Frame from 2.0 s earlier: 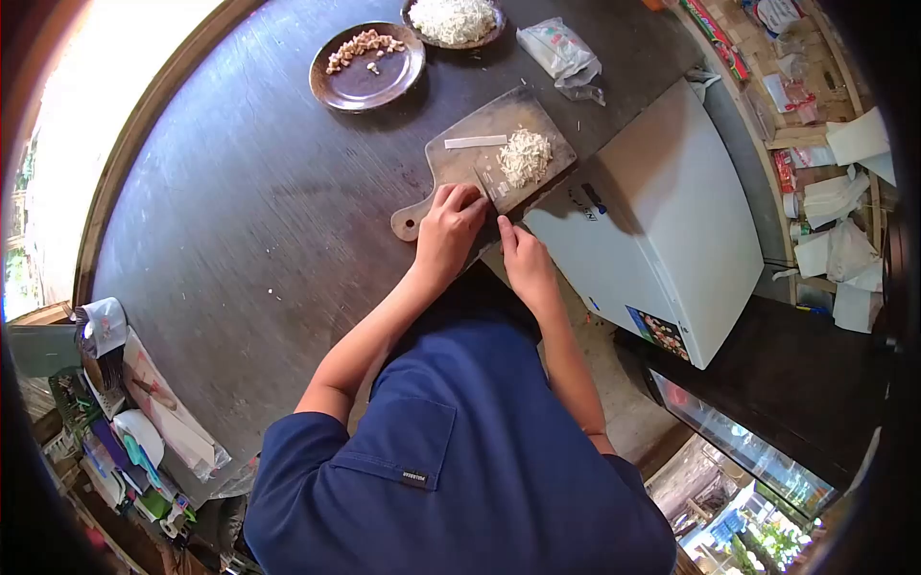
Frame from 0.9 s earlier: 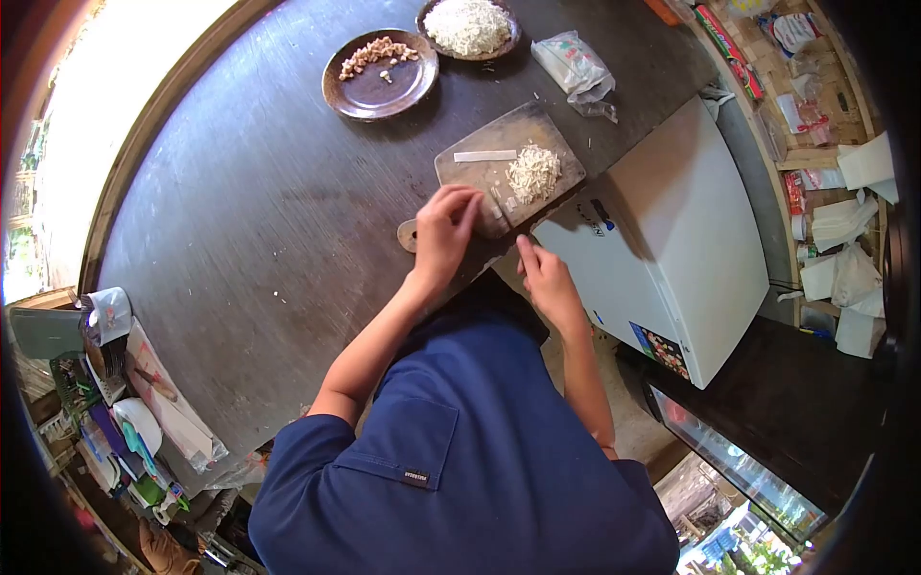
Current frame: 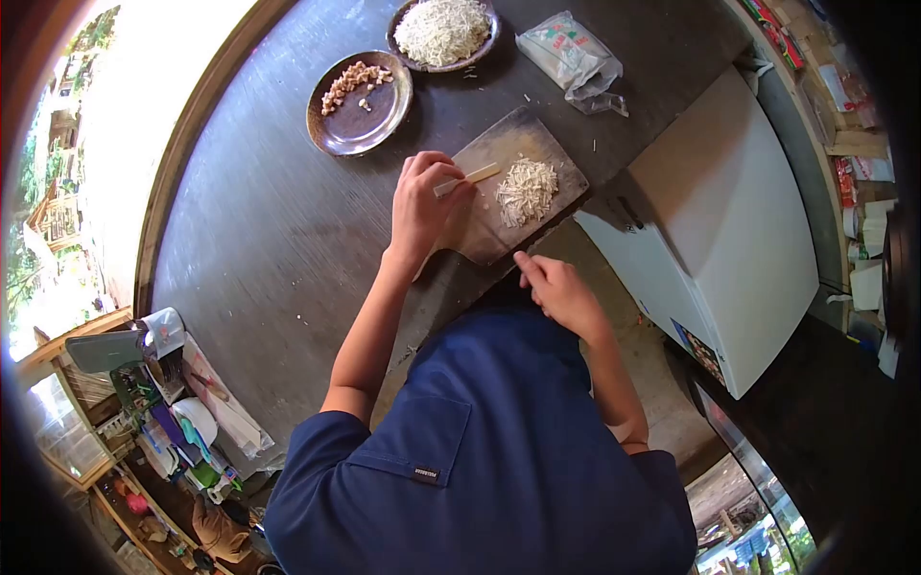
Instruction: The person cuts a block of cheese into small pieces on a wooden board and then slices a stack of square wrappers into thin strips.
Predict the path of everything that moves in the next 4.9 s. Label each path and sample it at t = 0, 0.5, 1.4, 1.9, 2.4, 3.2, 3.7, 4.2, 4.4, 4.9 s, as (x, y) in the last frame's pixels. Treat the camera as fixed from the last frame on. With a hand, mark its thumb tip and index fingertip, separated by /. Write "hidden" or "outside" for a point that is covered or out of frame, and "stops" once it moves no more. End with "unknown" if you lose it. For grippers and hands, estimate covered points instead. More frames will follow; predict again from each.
kitchen knife: (509, 249) (551, 238) (523, 257) (509, 241) (505, 231) (508, 237) (511, 243) (503, 229) (507, 239) (507, 241)
long white strip of stacked wrappers: (468, 180) (478, 224) (480, 223) (479, 224) (478, 225) (490, 221) stops
left hand: (465, 185)/(458, 175) (472, 231)/(476, 217) (474, 243)/(495, 222) (470, 243)/(494, 219) (472, 245)/(494, 218) (488, 255)/(493, 216) (489, 255)/(492, 216) stops
right hand: (522, 249)/(530, 285) (559, 246)/(552, 274) (533, 277)/(538, 243) (528, 283)/(515, 247) (525, 272)/(512, 235) (526, 278)/(514, 241) (529, 288)/(517, 250) (522, 273)/(509, 235) (524, 281)/(510, 245) (531, 283)/(512, 246)

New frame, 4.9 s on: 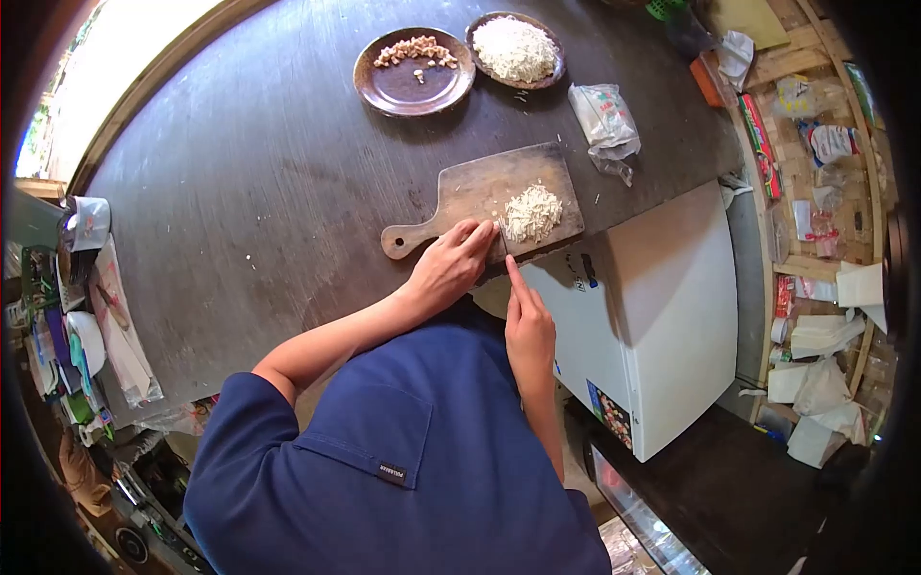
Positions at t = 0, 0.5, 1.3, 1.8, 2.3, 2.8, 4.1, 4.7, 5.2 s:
right hand: (514, 296)/(512, 256) (510, 282)/(507, 243) (504, 288)/(506, 247) stops

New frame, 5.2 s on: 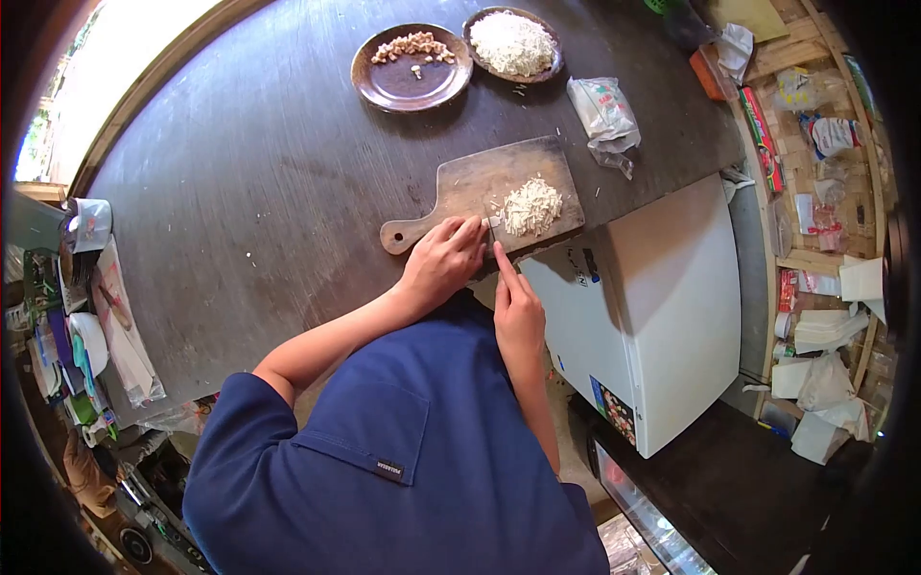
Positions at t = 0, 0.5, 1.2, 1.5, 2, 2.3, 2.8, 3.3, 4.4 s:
left hand: (479, 251)/(481, 221) (477, 250)/(482, 225) (479, 250)/(480, 223) (479, 251)/(480, 224) (478, 250)/(478, 225) (469, 249)/(478, 225) (458, 254)/(474, 223) stops

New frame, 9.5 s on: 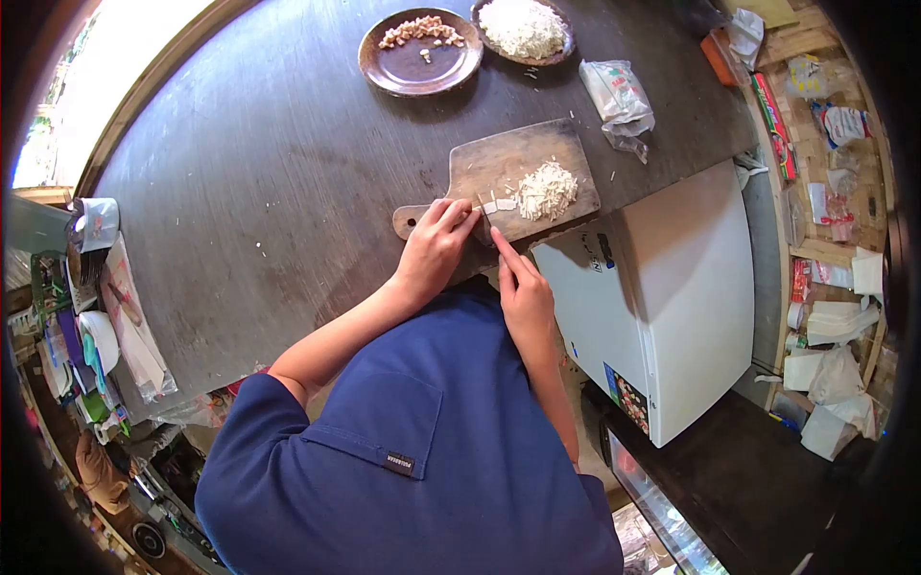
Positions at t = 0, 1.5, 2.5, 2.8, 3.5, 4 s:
kitchen knife: (489, 224) (519, 228) (516, 217) (517, 221) (514, 232) (512, 230)
long white strip of stacked wrappers: (476, 210) (502, 206) stops
left hand: (460, 234)/(476, 209) (489, 227)/(505, 205) (492, 229)/(505, 204) (491, 232)/(506, 205) (485, 230)/(501, 205) (487, 230)/(498, 205)
right hand: (502, 261)/(496, 229) (523, 270)/(524, 234) (520, 259)/(521, 219) (520, 261)/(521, 222) (518, 272)/(518, 235) (515, 272)/(517, 232)

